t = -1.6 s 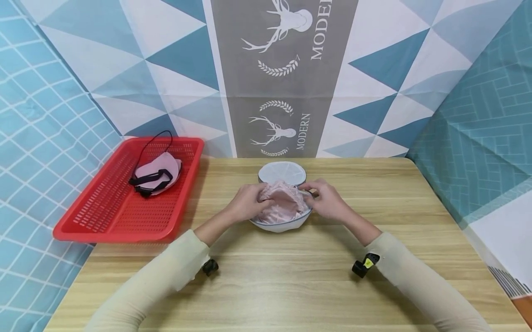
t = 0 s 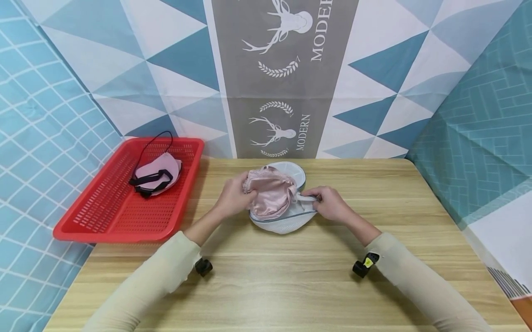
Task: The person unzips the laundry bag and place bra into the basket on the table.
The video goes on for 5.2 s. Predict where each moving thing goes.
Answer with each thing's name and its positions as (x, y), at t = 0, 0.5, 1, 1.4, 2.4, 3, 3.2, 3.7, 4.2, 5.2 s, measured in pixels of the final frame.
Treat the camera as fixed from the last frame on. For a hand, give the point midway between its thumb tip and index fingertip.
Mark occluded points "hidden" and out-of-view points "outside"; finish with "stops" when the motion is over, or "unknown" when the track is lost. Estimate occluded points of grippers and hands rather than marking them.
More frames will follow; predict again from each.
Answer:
pale pink satin bra: (271, 194) (270, 192) (269, 182) (265, 173) (252, 169) (234, 165) (228, 164) (211, 161) (191, 158) (164, 144)
left hand: (251, 185) (251, 181) (250, 174) (245, 165) (232, 160) (214, 157) (208, 156) (193, 153) (173, 153) (147, 145)

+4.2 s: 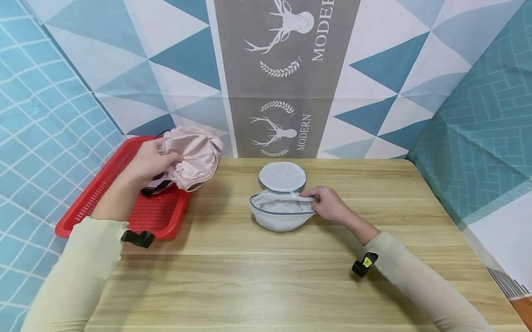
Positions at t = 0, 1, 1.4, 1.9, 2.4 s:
pale pink satin bra: (193, 157) (166, 143) (159, 141) (150, 143) hidden
left hand: (174, 152) (149, 144) (142, 142) (133, 143) unknown

